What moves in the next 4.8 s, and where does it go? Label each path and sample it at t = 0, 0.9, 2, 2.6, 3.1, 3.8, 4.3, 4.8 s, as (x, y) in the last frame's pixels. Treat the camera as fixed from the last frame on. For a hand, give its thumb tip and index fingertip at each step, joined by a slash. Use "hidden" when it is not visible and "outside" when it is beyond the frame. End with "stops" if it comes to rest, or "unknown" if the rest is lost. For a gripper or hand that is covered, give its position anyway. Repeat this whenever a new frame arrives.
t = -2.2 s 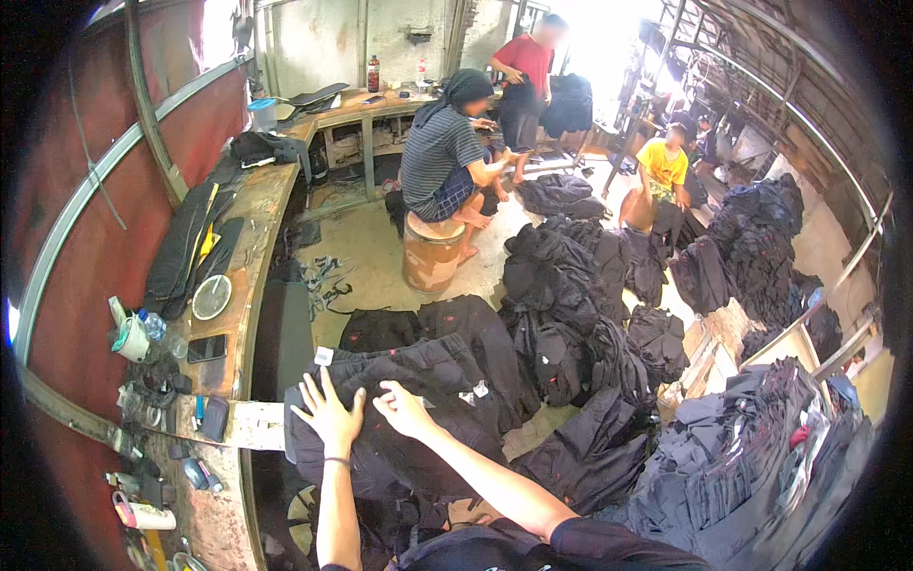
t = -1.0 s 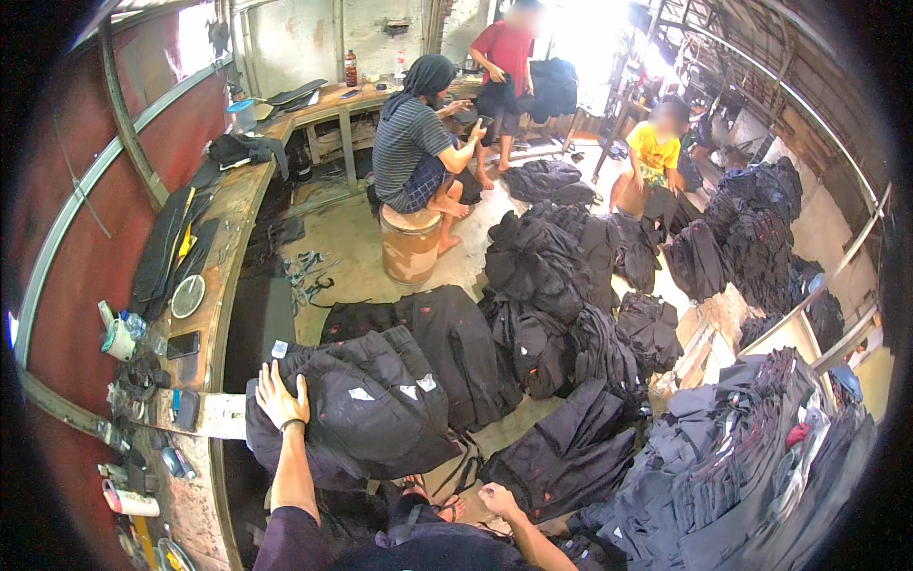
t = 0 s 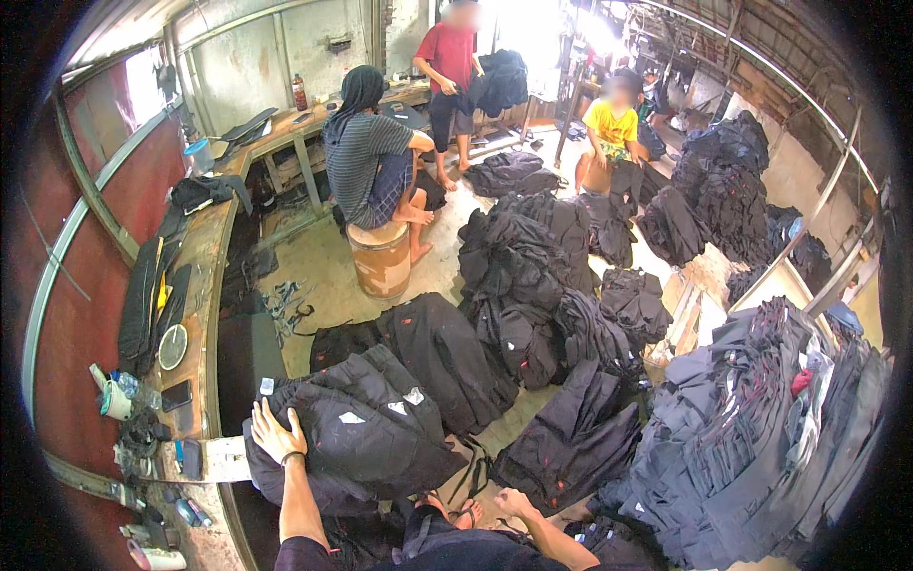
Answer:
black shorts: (359, 425) (355, 426) (440, 513) (480, 526) (607, 342) (517, 504) (533, 469) (547, 473)
left hand: (288, 410)/(261, 400) (292, 411)/(259, 399) (451, 547)/(435, 534) (431, 525)/(430, 519) (565, 412)/(566, 403) (520, 480)/(513, 471) (538, 438)/(536, 433) (559, 404)/(566, 407)
right hand: (493, 499)/(498, 495) (494, 497)/(499, 494) (442, 501)/(442, 469) (537, 546)/(529, 538) (654, 456)/(656, 443) (597, 517)/(595, 516) (584, 511)/(588, 500) (623, 497)/(623, 485)

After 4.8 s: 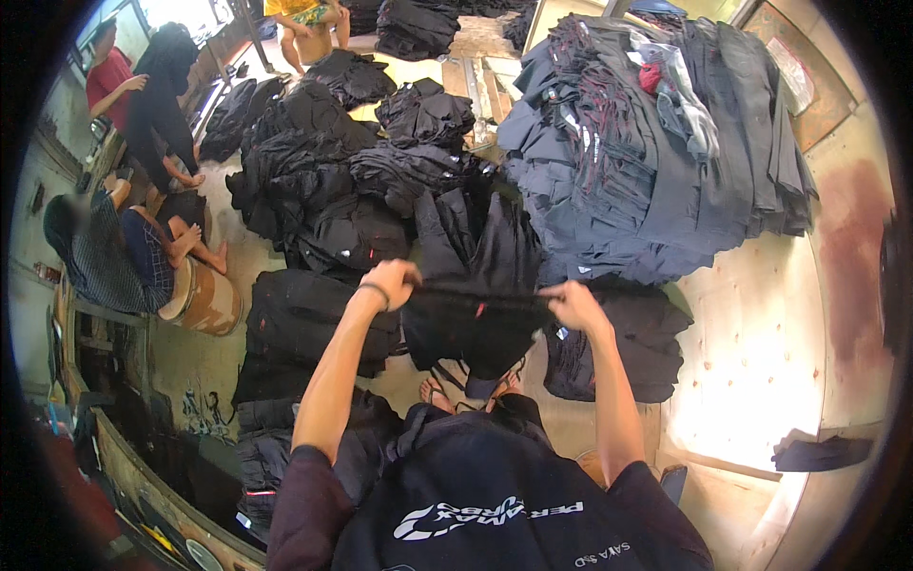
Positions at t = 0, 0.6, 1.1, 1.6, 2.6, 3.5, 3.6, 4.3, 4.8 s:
black shorts: (475, 325) (495, 240) (475, 270) stops
black shorts: (271, 457) (271, 457) (271, 457) (271, 457) (307, 518) (481, 391) (482, 390) (488, 393) (476, 383)
left hand: (408, 288)/(418, 282) (453, 284)/(452, 256) (388, 370)/(371, 354) (291, 468)/(247, 472) (287, 467)/(279, 474) (415, 399)/(389, 388) (416, 395)/(392, 382) (438, 419)/(429, 408) (409, 413)/(409, 400)
right hand: (554, 307)/(543, 295) (570, 295)/(572, 271) (537, 398)/(543, 394) (514, 336)/(515, 331) (512, 351)/(513, 343) (540, 379)/(532, 367) (540, 378)/(533, 366) (543, 356)/(539, 347) (543, 345)/(530, 339)

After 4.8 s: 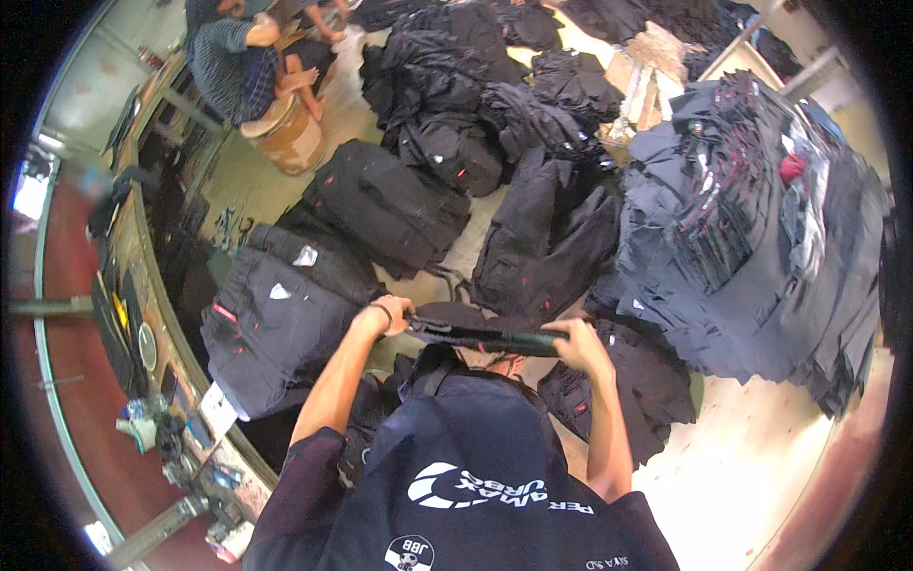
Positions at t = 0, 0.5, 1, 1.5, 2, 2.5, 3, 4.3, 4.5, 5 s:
black shorts: (478, 328) (533, 145) (514, 236) (488, 289) (485, 328) (706, 408) (635, 390) stops
black shorts: (278, 325) (278, 325) (278, 325) (278, 325) (278, 325) (278, 325) (278, 325) (223, 345) (207, 339) (460, 383)
left hand: (404, 320)/(412, 309) (428, 200)/(438, 186) (457, 142)/(470, 138) (432, 244)/(436, 246) (487, 315)/(502, 302) (483, 310)/(474, 301) (411, 387)/(409, 385) (227, 324)/(200, 337) (227, 333)/(217, 338) (449, 401)/(429, 383)
right hand: (560, 337)/(551, 324) (609, 217)/(610, 207) (638, 220)/(623, 204) (543, 343)/(543, 344) (507, 364)/(507, 326) (756, 438)/(760, 436) (632, 376)/(656, 373) (431, 313)/(435, 299) (426, 321)/(430, 304) (501, 346)/(500, 325)

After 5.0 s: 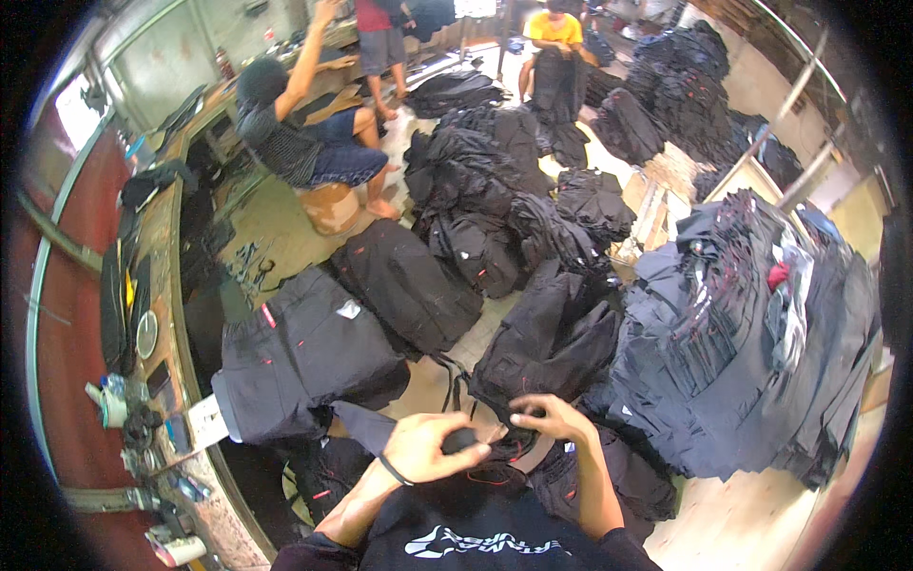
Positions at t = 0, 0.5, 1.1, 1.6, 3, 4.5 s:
black shorts: (478, 445) (511, 459) (527, 395) (484, 378) (580, 356) (510, 368)
left hand: (479, 451)/(460, 436) (472, 475)/(456, 469) (484, 351)/(492, 350) (467, 309)/(466, 310) (573, 261)/(582, 254) (521, 285)/(521, 289)
right hand: (516, 420)/(514, 404) (555, 491)/(552, 489) (605, 390)/(602, 389) (574, 392)/(574, 388) (667, 350)/(669, 339) (611, 367)/(604, 356)

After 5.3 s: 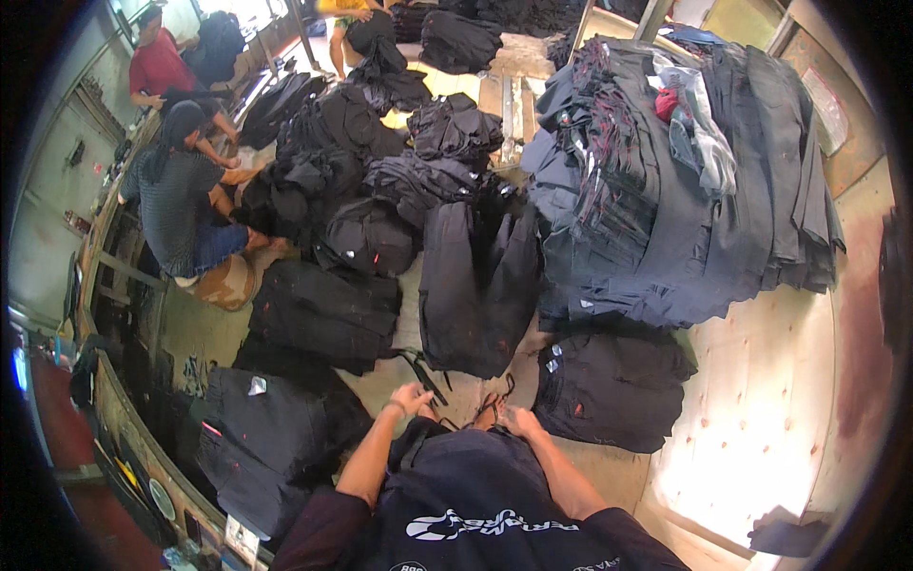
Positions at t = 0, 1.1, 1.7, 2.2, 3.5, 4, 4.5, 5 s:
black shorts: (271, 443) (275, 425) (308, 455) (434, 432) (443, 346) (455, 316) (541, 396) (698, 378)
left hand: (434, 397)/(422, 390) (211, 444)/(207, 461) (272, 517)/(268, 507) (349, 448)/(347, 450) (370, 293)/(368, 297) (377, 358)/(385, 353) (560, 320)/(557, 323) (711, 308)/(721, 314)
right hand: (498, 418)/(507, 410) (473, 384)/(474, 374) (302, 372)/(306, 361) (461, 443)/(462, 421) (538, 307)/(521, 297) (509, 393)/(504, 386) (639, 442)/(632, 440) (723, 468)/(729, 466)

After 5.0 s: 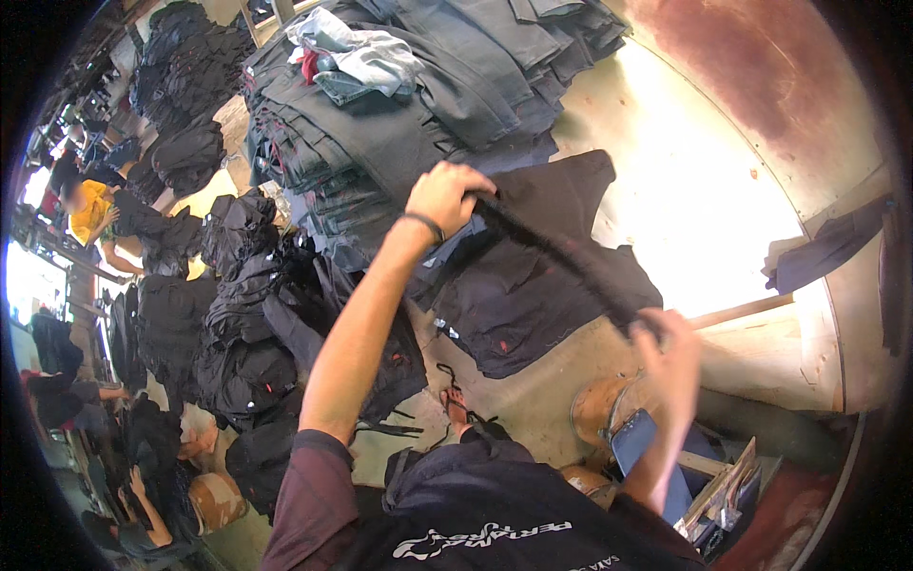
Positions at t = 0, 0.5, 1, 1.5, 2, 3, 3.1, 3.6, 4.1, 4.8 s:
black shorts: (556, 243) (498, 292) stops
black shorts: outside outside outside (333, 569) outside (368, 471) (368, 463) (320, 450) (325, 463) (376, 455)
left hand: (469, 200)/(488, 193) (409, 446)/(397, 441) (390, 535)/(387, 531) outside outside (324, 516)/(320, 508) (332, 517)/(327, 503) (311, 504)/(313, 498) (304, 520)/(306, 503) (363, 513)/(360, 503)
right hand: (637, 332)/(647, 319) (488, 425)/(491, 424) (441, 388)/(443, 381) (329, 523)/(323, 515) (376, 455)/(376, 443) (359, 442)/(352, 435) (348, 436)/(341, 430) (299, 443)/(284, 429) (308, 448)/(291, 432) (422, 420)/(416, 416)

